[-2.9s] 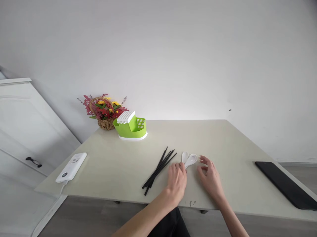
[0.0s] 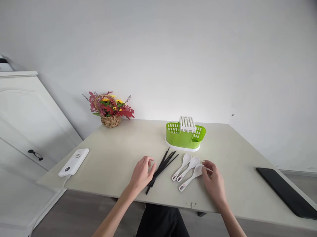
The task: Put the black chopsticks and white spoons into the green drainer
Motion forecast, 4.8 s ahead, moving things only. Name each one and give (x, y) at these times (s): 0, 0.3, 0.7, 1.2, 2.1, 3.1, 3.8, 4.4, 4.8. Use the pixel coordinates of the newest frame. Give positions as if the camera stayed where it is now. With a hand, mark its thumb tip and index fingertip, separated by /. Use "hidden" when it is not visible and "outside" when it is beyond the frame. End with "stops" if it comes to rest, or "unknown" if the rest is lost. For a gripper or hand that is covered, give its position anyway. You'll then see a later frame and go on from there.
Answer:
pair of black chopsticks: (159, 169) (159, 169) (155, 168) (154, 168) (147, 154) (136, 155) (145, 146) (174, 121) (177, 122)
left hand: (155, 163)/(154, 163) (155, 174)/(150, 178) (154, 174)/(151, 179) (153, 172)/(151, 178) (142, 169)/(141, 179) (140, 170)/(143, 174) (141, 172)/(144, 175) (139, 169)/(141, 176) (140, 168)/(141, 174)
right hand: (203, 167)/(205, 162) (204, 166)/(206, 163) (204, 167)/(206, 164) (204, 167)/(206, 164) (147, 150)/(147, 152) (133, 159)/(134, 165) (156, 129)/(158, 135) (177, 106)/(178, 112) (177, 108)/(181, 109)

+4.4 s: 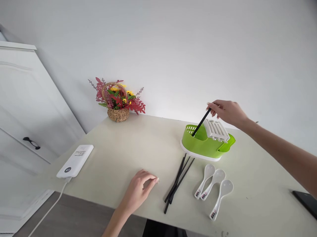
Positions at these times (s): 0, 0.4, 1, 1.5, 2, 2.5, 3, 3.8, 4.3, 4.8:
pair of black chopsticks: (180, 179) (180, 179) (180, 179) (179, 182) (178, 181) (172, 169) (164, 161) (163, 164) (156, 161) (159, 163)
left hand: (157, 178)/(159, 186) (158, 176)/(158, 184) (159, 177)/(159, 183) (158, 177)/(159, 184) (158, 177)/(159, 184) (154, 174)/(159, 180) (140, 166)/(147, 163) (154, 177)/(160, 182) (152, 177)/(160, 175) (156, 178)/(162, 177)
right hand: (210, 104)/(209, 111) (206, 106)/(208, 108) (198, 161)/(196, 163) (195, 162)/(189, 166) (194, 163)/(194, 169) (187, 149)/(191, 154) (181, 145)/(181, 151) (166, 159)/(169, 161) (154, 155)/(159, 159) (156, 158)/(162, 162)

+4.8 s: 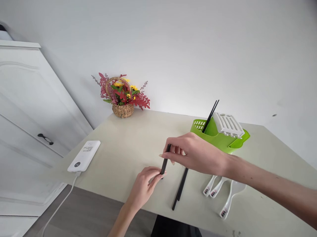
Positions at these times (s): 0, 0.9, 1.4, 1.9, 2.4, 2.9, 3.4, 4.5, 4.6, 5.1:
pair of black chopsticks: (165, 159) (168, 162) (206, 110) (208, 115) stops
pair of black chopsticks: (182, 183) (182, 183) (182, 183) (182, 183) (182, 183) (186, 168) (168, 153) (186, 163) (186, 164) (249, 92)
left hand: (162, 174)/(169, 173) (164, 176)/(169, 175) (162, 174)/(165, 175) (160, 171)/(162, 177) (161, 171)/(161, 182) (182, 186)/(179, 178) (163, 169)/(166, 174) (182, 177)/(185, 178) (182, 177)/(184, 178) (177, 172)/(178, 172)
right hand: (162, 155)/(169, 159) (168, 154)/(175, 160) (225, 90)/(229, 102) (212, 100)/(218, 107) (218, 137)/(212, 135) (231, 199)/(225, 202) unknown

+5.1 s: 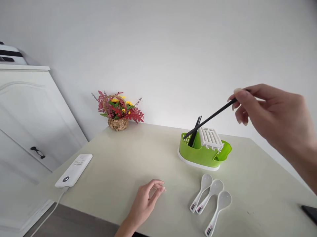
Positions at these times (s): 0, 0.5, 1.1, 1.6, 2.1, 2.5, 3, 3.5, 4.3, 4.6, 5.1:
pair of black chopsticks: (215, 115) (193, 132) (192, 129) stops
white soup spoon: (219, 210) (219, 210) (219, 210) (222, 210) (233, 171) (209, 127) (195, 142) (196, 144) stops
white soup spoon: (211, 194) (211, 194) (211, 194) (211, 194) (211, 194) (211, 194) (211, 194) (211, 194) (210, 194) (214, 199) (201, 124)
left hand: (164, 187)/(165, 186) (164, 186)/(165, 193) (166, 186)/(166, 193) (168, 186)/(168, 192) (168, 185)/(167, 192) (166, 185)/(166, 193) (165, 186)/(166, 194) (165, 187)/(166, 194) (166, 187)/(167, 193) (166, 187)/(167, 194) (165, 189)/(166, 196)
right hand: (233, 97)/(229, 106) (193, 117)/(196, 122) (221, 161)/(221, 164) (229, 193)/(232, 198) (249, 162)/(248, 170) (223, 129)/(221, 129) (202, 142)/(199, 142) (201, 146)/(200, 144) (219, 180)/(218, 186) (224, 179)/(222, 187) (215, 122)/(214, 122)

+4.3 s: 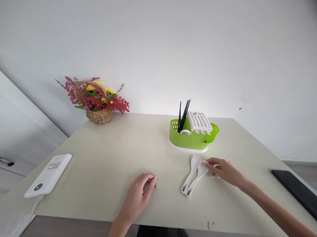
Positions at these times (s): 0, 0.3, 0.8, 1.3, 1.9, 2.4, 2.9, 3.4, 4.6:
white soup spoon: (198, 176) (202, 181) (188, 110) (175, 128) (177, 131) stops
white soup spoon: (191, 172) (191, 172) (191, 172) (191, 172) (191, 172) (191, 172) (181, 183) (187, 152) (171, 122)
right hand: (206, 163)/(205, 168) (211, 163)/(210, 170) (203, 106)/(201, 106) (180, 125)/(178, 126) (181, 131)/(177, 130) (204, 165)/(205, 158) (188, 167)/(188, 170) (205, 140)/(205, 142) (176, 121)/(177, 123)

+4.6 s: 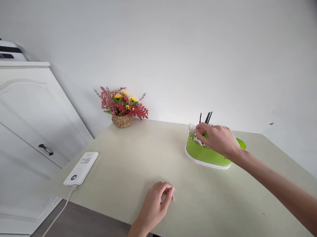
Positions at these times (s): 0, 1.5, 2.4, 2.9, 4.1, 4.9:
green utensil drainer: (212, 150) (212, 150) (229, 144) (249, 144) (257, 146) (257, 146)
white soup spoon: (193, 130) (235, 131) stops
right hand: (199, 131)/(199, 132) (203, 127)/(196, 125) (240, 131)/(237, 124) (266, 132)/(261, 124) (218, 188)/(217, 172) (218, 188)/(217, 173)

